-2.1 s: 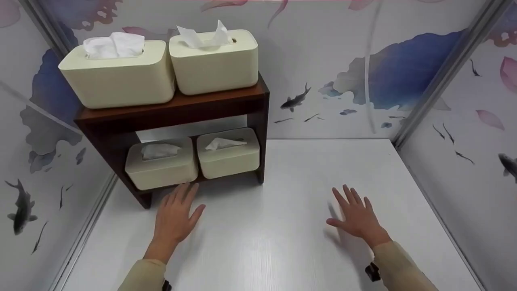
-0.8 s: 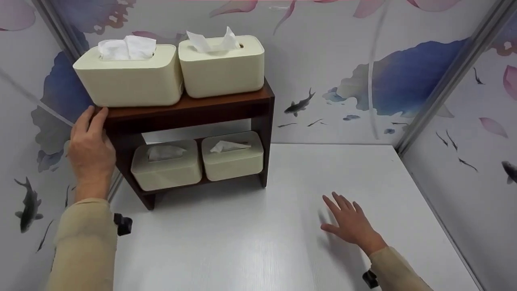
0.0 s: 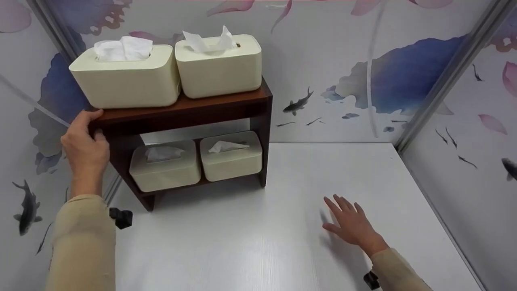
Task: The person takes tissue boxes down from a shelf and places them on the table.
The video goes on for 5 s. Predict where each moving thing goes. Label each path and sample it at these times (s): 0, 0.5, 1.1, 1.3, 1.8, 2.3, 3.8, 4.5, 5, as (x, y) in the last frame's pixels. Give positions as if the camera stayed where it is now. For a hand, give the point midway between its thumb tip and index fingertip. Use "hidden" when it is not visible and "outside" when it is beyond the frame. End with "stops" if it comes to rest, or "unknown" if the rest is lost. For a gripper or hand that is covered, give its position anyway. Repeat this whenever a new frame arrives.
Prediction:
dark brown wooden shelf: (191, 135) (198, 134) (226, 128) (236, 126) (260, 124) (272, 126) stops
left hand: (105, 121) (115, 120) (148, 113) (161, 110) (190, 106) (202, 109) (215, 112) stops

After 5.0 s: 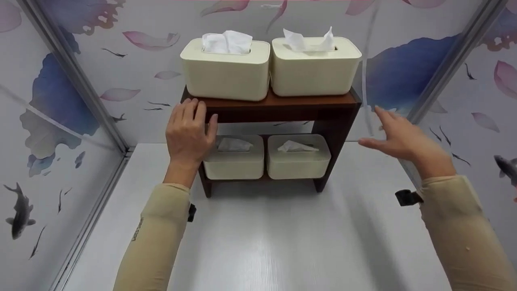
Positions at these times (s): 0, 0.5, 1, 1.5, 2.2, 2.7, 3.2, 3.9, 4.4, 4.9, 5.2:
cream tissue box: (315, 67) (315, 67) (315, 67) (305, 63) (300, 63) (298, 63) (305, 67) (320, 78) (325, 109) (336, 145) (341, 164)
right hand: (368, 125) (356, 76) (332, 49) (305, 48) (298, 61) (299, 67) (305, 69) (317, 73) (326, 107) (334, 147) (336, 167)

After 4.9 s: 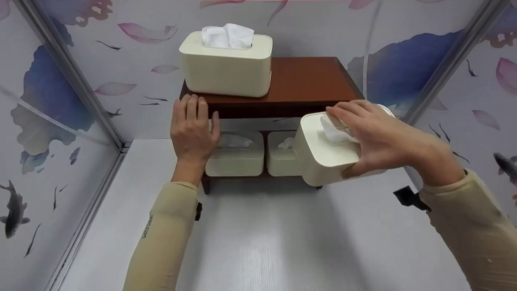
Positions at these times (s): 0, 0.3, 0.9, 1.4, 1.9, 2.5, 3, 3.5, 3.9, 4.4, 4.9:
cream tissue box: (346, 145) (348, 164) (354, 185) (369, 193) (369, 199) (366, 198) (362, 196) stops
right hand: (337, 145) (338, 165) (344, 186) (356, 191) stops

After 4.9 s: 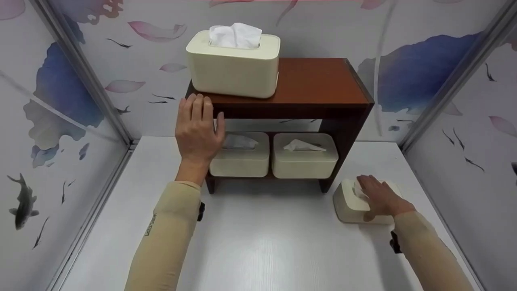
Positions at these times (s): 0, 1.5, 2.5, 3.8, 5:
right hand: (364, 198) (380, 146) (352, 108) (269, 54) (240, 53)

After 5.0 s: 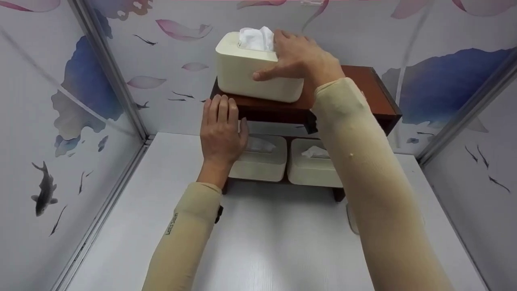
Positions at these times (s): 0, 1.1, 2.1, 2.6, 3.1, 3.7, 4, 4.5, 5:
cream tissue box: (260, 67) (274, 70) (321, 118) (338, 159) (356, 185) (396, 205) (419, 218) (458, 241) (465, 256)
right hand: (268, 57) (281, 60) (336, 115) (348, 157) (365, 184) (408, 203) (433, 217) (474, 239) (481, 253)

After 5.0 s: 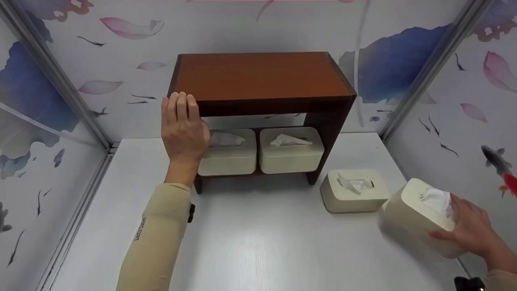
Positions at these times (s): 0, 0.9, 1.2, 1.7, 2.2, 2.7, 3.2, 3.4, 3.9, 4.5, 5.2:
cream tissue box: (426, 217) (413, 221) (415, 219) (419, 211) (418, 207) (413, 196) (409, 188) (408, 186) stops
right hand: (439, 213) (424, 219) (427, 216) (416, 198) (406, 191) (399, 184) (395, 178) (395, 176) (396, 180) (392, 178) (384, 180)

